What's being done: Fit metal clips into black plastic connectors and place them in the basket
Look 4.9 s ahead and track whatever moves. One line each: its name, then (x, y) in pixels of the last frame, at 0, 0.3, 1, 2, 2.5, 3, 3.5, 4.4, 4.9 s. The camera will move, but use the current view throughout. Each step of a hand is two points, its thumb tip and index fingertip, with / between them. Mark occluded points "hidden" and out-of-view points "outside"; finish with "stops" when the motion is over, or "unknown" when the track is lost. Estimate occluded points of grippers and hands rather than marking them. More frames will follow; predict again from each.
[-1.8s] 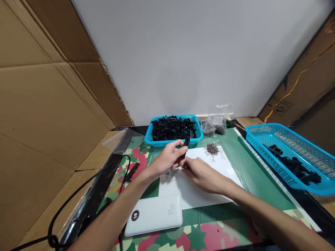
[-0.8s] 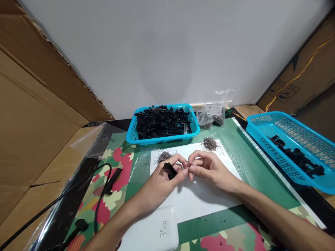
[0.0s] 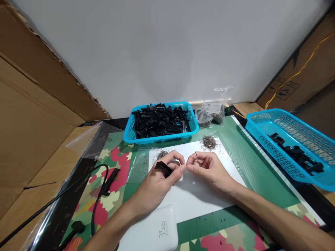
black plastic connector: (164, 169) (172, 168) (179, 157) (189, 160) (188, 159) (189, 158) (190, 164) (186, 167) (189, 170)
thin metal pin tool: (197, 158) (203, 152) (205, 173) (201, 184) (201, 184) (201, 180) (205, 180) (201, 180) (190, 158)
left hand: (186, 165)/(183, 170) (189, 173)/(187, 161) (186, 165)/(190, 182) (187, 165)/(188, 179) (187, 166)/(187, 180) (185, 164)/(186, 183) (184, 161)/(184, 185) (184, 169)/(184, 166) (181, 173)/(182, 172)
right hand: (186, 168)/(187, 169) (190, 161)/(191, 164) (198, 164)/(190, 166) (195, 168)/(193, 176) (194, 167)/(192, 175) (193, 172)/(189, 170) (193, 169)/(190, 166) (194, 170)/(192, 171) (199, 157)/(190, 158)

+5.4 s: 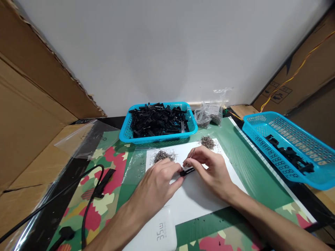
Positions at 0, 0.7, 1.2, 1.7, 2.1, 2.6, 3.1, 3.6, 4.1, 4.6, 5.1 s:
thin metal pin tool: (187, 159) (189, 160) (190, 153) (191, 166) (191, 176) (193, 173) (192, 173) (192, 172) (191, 175) (192, 174) (189, 172)
left hand: (181, 176)/(181, 178) (179, 175)/(180, 180) (181, 178)/(181, 183) (180, 177)/(180, 181) (180, 177)/(179, 182) stops
right hand: (189, 159)/(189, 161) (185, 165)/(187, 170) (184, 162)/(187, 164) (192, 165)/(186, 170) (189, 174)/(183, 179) (192, 178)/(187, 180) (191, 179)/(189, 182) (192, 177)/(190, 183) (193, 180)/(192, 186) (196, 173)/(187, 176) (192, 171)/(186, 174)

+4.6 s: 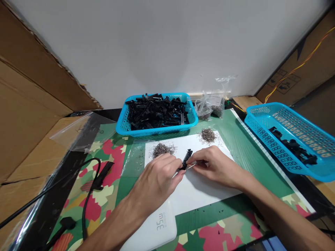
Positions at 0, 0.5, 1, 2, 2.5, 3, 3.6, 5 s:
thin metal pin tool: (191, 166) (188, 165) (189, 170) (190, 169) (190, 153) (192, 142) (188, 148) (188, 162)
right hand: (195, 166)/(186, 169) (191, 163)/(185, 167) (193, 172)/(188, 173) (194, 169)/(187, 173) (191, 152)/(183, 155) (185, 149)/(186, 155) (182, 155)/(184, 163) (190, 168)/(191, 172)

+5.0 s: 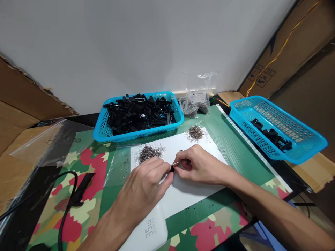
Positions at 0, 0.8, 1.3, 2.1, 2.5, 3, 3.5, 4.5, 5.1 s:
black plastic connector: (173, 167) (175, 161) (175, 164) (172, 168) (173, 168) (172, 168) (172, 166) (173, 158) (173, 158)
thin metal pin tool: (176, 164) (177, 167) (179, 152) (177, 150) (175, 151) (175, 154) (178, 148) (179, 165) (177, 157)
right hand: (179, 170)/(179, 174) (179, 172)/(180, 179) (182, 157)/(175, 160) (169, 159)/(173, 163) (168, 159)/(174, 168) (171, 161)/(175, 171) (173, 153)/(173, 161) (183, 169)/(170, 172) (181, 173)/(173, 176)

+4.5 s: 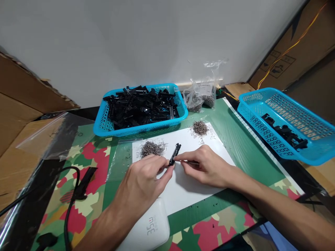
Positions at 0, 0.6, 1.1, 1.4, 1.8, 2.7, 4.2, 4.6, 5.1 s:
black plastic connector: (175, 154) (176, 154) (175, 157) (175, 159) (176, 163) (174, 166) (155, 151) (158, 154) (166, 160)
thin metal pin tool: (182, 162) (180, 154) (178, 147) (178, 152) (178, 144) (175, 149) hidden hidden hidden
left hand: (170, 164)/(165, 175) (170, 165)/(166, 176) (169, 165)/(164, 178) (170, 166)/(165, 179) (171, 167)/(170, 177) (170, 169)/(173, 173) (156, 156)/(153, 153) (160, 157)/(157, 156) (169, 164)/(168, 162)
right hand: (185, 166)/(172, 168) (183, 170)/(175, 173) (182, 152)/(175, 151) (181, 151)/(176, 154) (168, 154)/(174, 154) (167, 156)/(176, 164) (202, 132)/(206, 137) (202, 140)/(201, 142) (198, 141)/(198, 143)

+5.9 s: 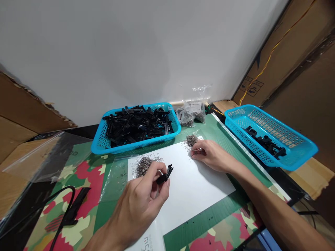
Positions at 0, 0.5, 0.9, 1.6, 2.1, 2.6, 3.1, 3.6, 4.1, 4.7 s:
black plastic connector: (165, 174) (164, 166) (162, 170) (158, 174) (158, 174) (159, 177) (164, 177) (174, 174) stops
small metal clip: hidden (187, 143) (171, 167) (168, 170) (169, 170) (171, 167) (175, 169) (182, 164) stops
left hand: (167, 180)/(166, 178) (167, 177)/(173, 172) (170, 174)/(173, 168) (169, 175)/(168, 177) (168, 172)/(167, 172) (168, 175)/(168, 177) (170, 177)/(174, 176) (170, 179)/(177, 175) (173, 183)/(180, 180) (175, 184)/(178, 184)
right hand: (194, 156)/(192, 158) (184, 152)/(188, 156) (170, 167)/(174, 171) (168, 172)/(171, 176) (168, 170)/(171, 174) (170, 169)/(172, 171) (176, 170)/(176, 174) (186, 163)/(185, 170) (186, 166)/(184, 171) (185, 167)/(185, 172)

